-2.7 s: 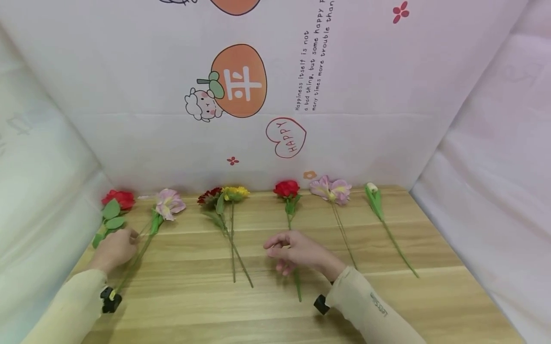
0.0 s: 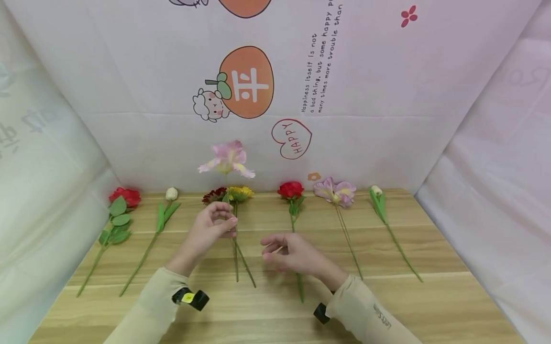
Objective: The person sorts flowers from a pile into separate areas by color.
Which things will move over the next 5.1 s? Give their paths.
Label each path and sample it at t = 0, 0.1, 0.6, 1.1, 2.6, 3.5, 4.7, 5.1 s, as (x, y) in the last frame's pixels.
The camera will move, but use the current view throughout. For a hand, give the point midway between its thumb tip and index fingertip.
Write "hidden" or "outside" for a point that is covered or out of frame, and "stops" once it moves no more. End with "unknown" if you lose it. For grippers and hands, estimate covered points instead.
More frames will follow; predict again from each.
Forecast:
pink iris flower: (227, 165) (232, 164) (251, 163) (253, 169) (288, 172) (342, 180) (337, 191) (336, 194)
left hand: (240, 216) (247, 216) (266, 216) (266, 210) (265, 219) (234, 227) (223, 237) (225, 238)
right hand: (267, 251) (266, 251) (274, 252) (279, 252) (312, 238) (353, 236) (357, 243) (358, 245)

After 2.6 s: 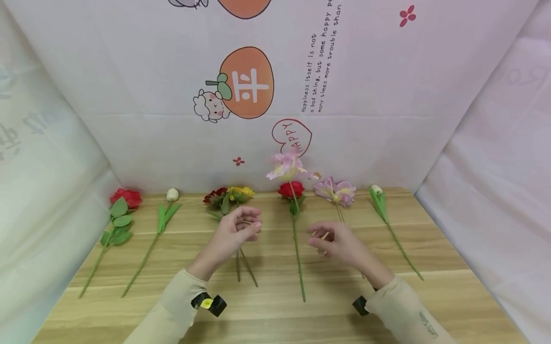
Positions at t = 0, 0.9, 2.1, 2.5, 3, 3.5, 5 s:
pink iris flower: (288, 172) (343, 179) (337, 190) (337, 194) stops
left hand: (266, 219) (235, 227) (224, 237) (226, 238) (226, 239) (227, 238) (184, 224)
right hand: (313, 238) (354, 235) (358, 242) (359, 244) (358, 241) (359, 237) (343, 226)

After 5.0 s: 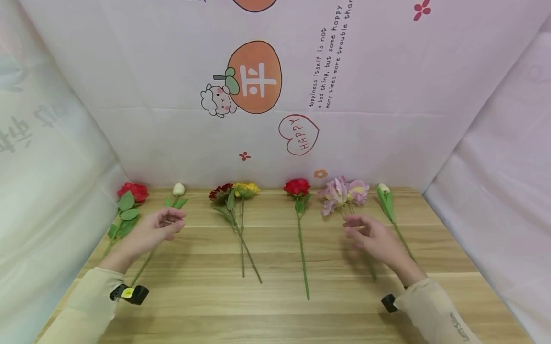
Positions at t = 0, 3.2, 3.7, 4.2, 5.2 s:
red rose with leaves: (126, 213) hidden hidden (126, 213) (145, 174)
right hand: (350, 225) (337, 234) (337, 235) (333, 235) (323, 232)

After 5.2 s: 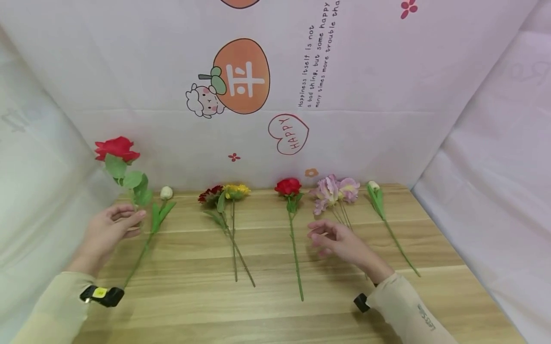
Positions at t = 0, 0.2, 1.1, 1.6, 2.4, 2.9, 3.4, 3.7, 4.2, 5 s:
red rose with leaves: (128, 180) (145, 172) (225, 170) (260, 173) (269, 184) (275, 189) (280, 200) (286, 206) (282, 211) (280, 211)
left hand: (147, 211) (165, 205) (241, 203) (274, 208) (281, 208) (285, 211) (271, 221) (250, 223) (224, 227) (216, 228)
right hand: (315, 233) (313, 234) (290, 237) (281, 244) (283, 245) (287, 242) (302, 246) (306, 248) (300, 242) (299, 241)

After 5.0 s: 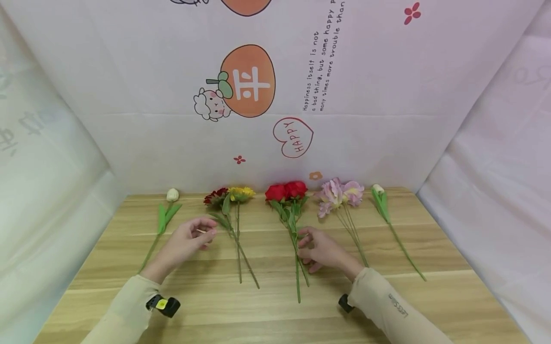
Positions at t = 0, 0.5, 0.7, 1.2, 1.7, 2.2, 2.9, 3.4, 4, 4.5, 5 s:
left hand: (222, 229) (207, 222) (198, 217) (179, 220) (167, 231) (165, 235) (161, 244) stops
right hand: (304, 243) (306, 237) (308, 236) (314, 236) (315, 239) (314, 241) (313, 245) (310, 246) (307, 249) stops

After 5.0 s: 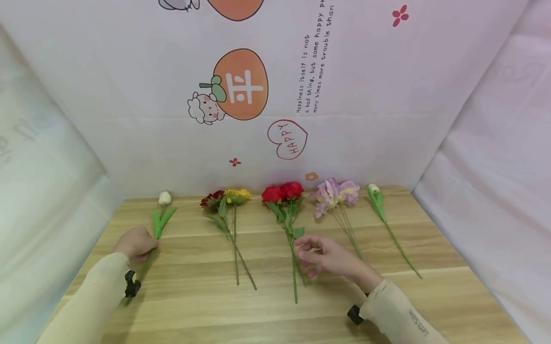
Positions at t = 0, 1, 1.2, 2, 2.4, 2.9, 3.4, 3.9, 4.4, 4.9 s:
white tulip: (158, 236) (176, 221) (191, 216) (251, 209) (276, 207) (283, 207) (283, 207) (294, 204) (328, 195) (356, 194)
left hand: (158, 249) (183, 230) (199, 225) (259, 217) (282, 215) (290, 214) (291, 218) (288, 219) (263, 226) (249, 247)
right hand: (302, 250) (298, 248) (298, 248) (287, 248) (283, 251) (286, 250) (285, 248) (298, 242) (334, 230) (365, 225)

